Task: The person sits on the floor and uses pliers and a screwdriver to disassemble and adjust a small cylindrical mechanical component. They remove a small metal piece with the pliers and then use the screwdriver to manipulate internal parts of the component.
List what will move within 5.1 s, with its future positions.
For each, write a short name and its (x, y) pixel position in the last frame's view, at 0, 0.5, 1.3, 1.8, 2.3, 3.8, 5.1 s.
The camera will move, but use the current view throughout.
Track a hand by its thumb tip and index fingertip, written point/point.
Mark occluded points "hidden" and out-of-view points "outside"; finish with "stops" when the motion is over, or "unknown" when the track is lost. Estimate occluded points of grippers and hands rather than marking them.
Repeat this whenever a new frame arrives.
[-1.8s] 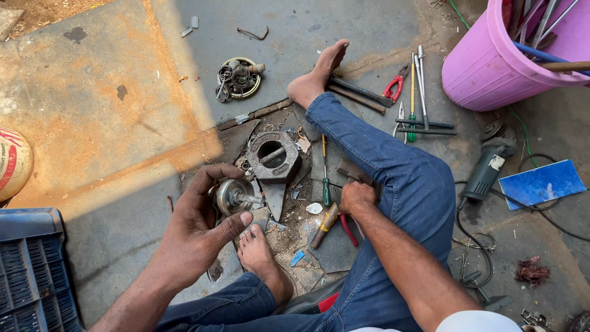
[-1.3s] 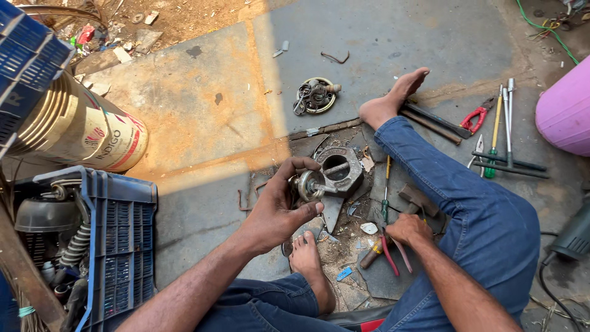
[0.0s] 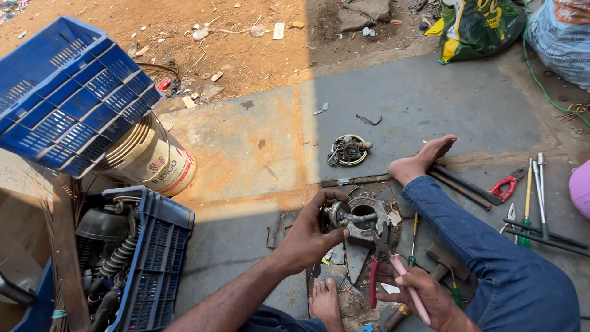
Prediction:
small round metal component with shaft: (338, 214) (339, 215) (346, 223) (347, 231) (340, 236) (334, 228) (336, 236)
pliers with red and pink handles: (383, 258) (369, 276) (368, 279) (384, 281) (380, 282) (364, 290) (369, 278)
left hand: (349, 234)/(346, 199) (344, 235)/(347, 201) (338, 238)/(357, 205) (340, 250)/(360, 214) (346, 266)/(354, 222) (342, 253)/(346, 215) (340, 259)/(347, 220)
right hand: (400, 275)/(384, 268) (389, 314)/(385, 294) (389, 304)/(373, 305) (405, 296)/(387, 300) (395, 290)/(379, 292) (365, 302)/(356, 293) (374, 292)/(364, 298)

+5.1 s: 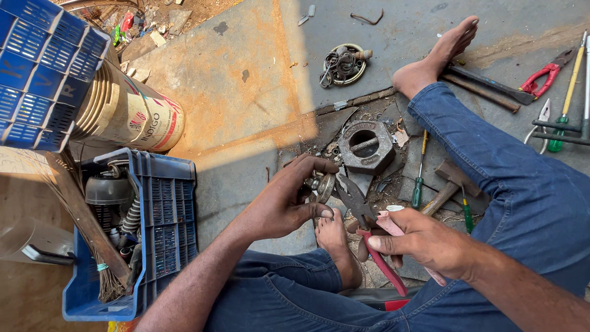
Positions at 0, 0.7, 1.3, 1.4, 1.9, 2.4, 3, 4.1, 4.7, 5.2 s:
small round metal component with shaft: (324, 187) (326, 191) (323, 192) (324, 191) (345, 199) (325, 175) (313, 168) (327, 185) (318, 185) (310, 158)
pliers with red and pink handles: (370, 224) (364, 244) (363, 242) (363, 241) (372, 214) (393, 202) (409, 218) (401, 228) (396, 220) (439, 175)
left hand: (329, 213)/(334, 168) (326, 216)/(343, 174) (330, 223)/(340, 178) (325, 218)/(337, 177) (356, 225)/(362, 183) (338, 189)/(343, 155) (293, 162)/(329, 131) (315, 178)/(341, 162) (306, 180)/(338, 169) (301, 143)/(329, 146)
right hand: (373, 241)/(365, 246) (368, 262)/(364, 267) (366, 255)/(360, 267) (366, 252)/(364, 266) (433, 68)/(490, 39) (415, 75)/(470, 42) (412, 241)/(393, 230) (406, 250)/(388, 235) (402, 242)/(390, 235) (426, 84)/(470, 59)

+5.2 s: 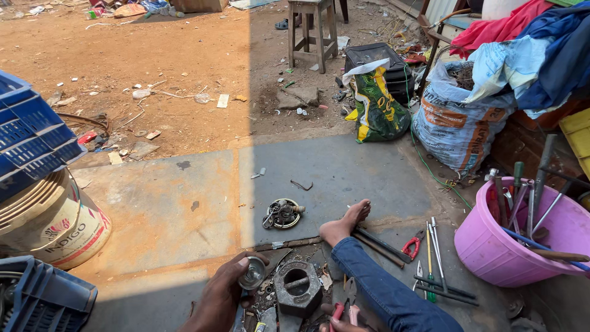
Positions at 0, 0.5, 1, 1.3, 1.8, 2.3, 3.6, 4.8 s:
small round metal component with shaft: (251, 272) (257, 268) (265, 281) (261, 284) (269, 288) (264, 294) (268, 288) (274, 295)
pliers with red and pink handles: (348, 304) hidden hidden hidden hidden hidden outside outside
left hand: (246, 258)/(266, 263) (249, 259)/(257, 258) (260, 264)/(268, 271) (259, 269)/(259, 269) (267, 280)/(279, 276) (269, 314)/(281, 279) (272, 318)/(285, 277) (280, 329)/(288, 279)
right hand: (334, 228)/(360, 216) (329, 211)/(366, 198) (326, 212)/(357, 198) (323, 211)/(351, 197) (322, 210)/(346, 197) (329, 237)/(343, 223) outside outside

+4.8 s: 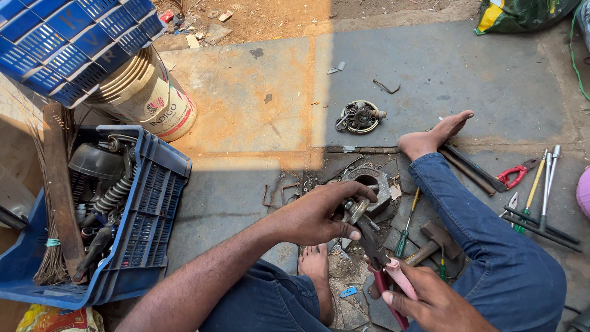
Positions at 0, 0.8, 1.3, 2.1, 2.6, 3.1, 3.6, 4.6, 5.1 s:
small round metal component with shaft: (358, 210) (358, 216) (345, 216) (348, 206) (344, 197) (345, 189) (339, 178) (341, 189) (340, 195)
pliers with red and pink handles: (380, 261) (381, 267) (489, 238) (404, 234) (392, 237) (409, 232) (413, 236) hidden hidden
small screwdriver with green handle and yellow shaft: (442, 265) (442, 265) (442, 265) (442, 265) (442, 265) hidden hidden hidden (385, 221)
left hand: (360, 244)/(375, 197) (363, 253)/(373, 203) (352, 250)/(363, 207) (350, 222)/(368, 193) (346, 209)/(364, 186) (351, 200)/(359, 184) (346, 188)/(355, 172) (355, 201)/(358, 181) (361, 216)/(354, 196)
right hand: (389, 292)/(385, 278) (387, 296)/(379, 289) (467, 260)/(454, 232) (402, 253)/(393, 238) (390, 250)/(391, 248) (404, 240)/(406, 247) (416, 231)/(429, 243) (412, 136)/(447, 111) (406, 224)/(402, 193)

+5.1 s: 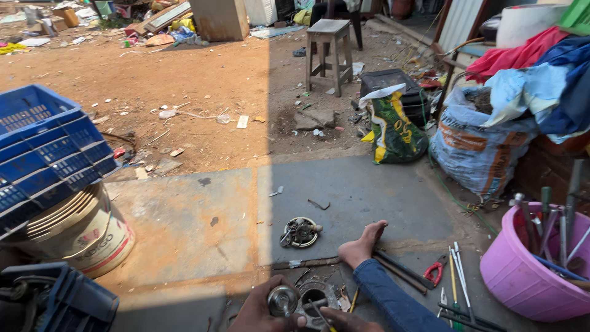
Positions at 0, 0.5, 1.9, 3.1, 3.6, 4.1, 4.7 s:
small round metal component with shaft: (283, 301) (280, 295) (286, 316) hidden hidden hidden (311, 281)
small screwdriver with green handle and yellow shaft: (327, 323) (312, 316) (311, 323) hidden hidden hidden (338, 287)
left hand: (304, 320)/(296, 301) (301, 314)/(291, 297) (288, 325)/(288, 301) unknown
right hand: (345, 323)/(337, 292) outside/(306, 307) outside/(306, 320) (365, 240)/(379, 218) (358, 211)/(385, 195) (349, 242)/(367, 221) (342, 304)/(330, 295)

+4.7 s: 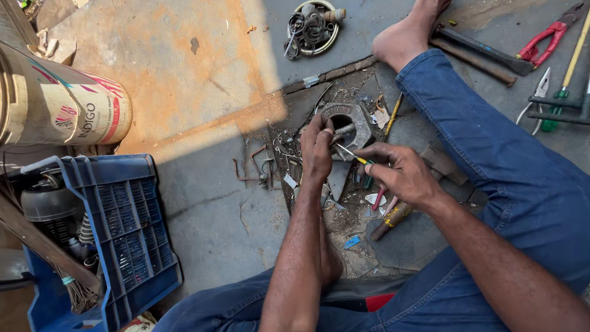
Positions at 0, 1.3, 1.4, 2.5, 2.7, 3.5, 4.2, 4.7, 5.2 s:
small round metal component with shaft: (330, 140) hidden hidden (330, 154) (329, 154) (338, 159) (338, 158) (334, 154) (320, 155)
small screwdriver with green handle and yellow shaft: (363, 161) (368, 173) (367, 173) (362, 172) (362, 173) (362, 174) (360, 177) (354, 170) (362, 176)
left hand: (328, 129)/(327, 134) (337, 144)/(335, 147) (337, 144)/(335, 147) (323, 142)/(328, 146) (324, 143)/(328, 147) (329, 145)/(330, 151) (328, 144)/(329, 149) (326, 142)/(331, 144) (317, 138)/(323, 142)
right hand: (372, 171)/(357, 156) (370, 180)/(361, 169) (370, 181)/(361, 171) (362, 179)/(355, 166) (364, 181)/(356, 168) (363, 181)/(356, 170) (362, 185)/(356, 172) (355, 179)/(349, 165) (365, 183)/(358, 167)

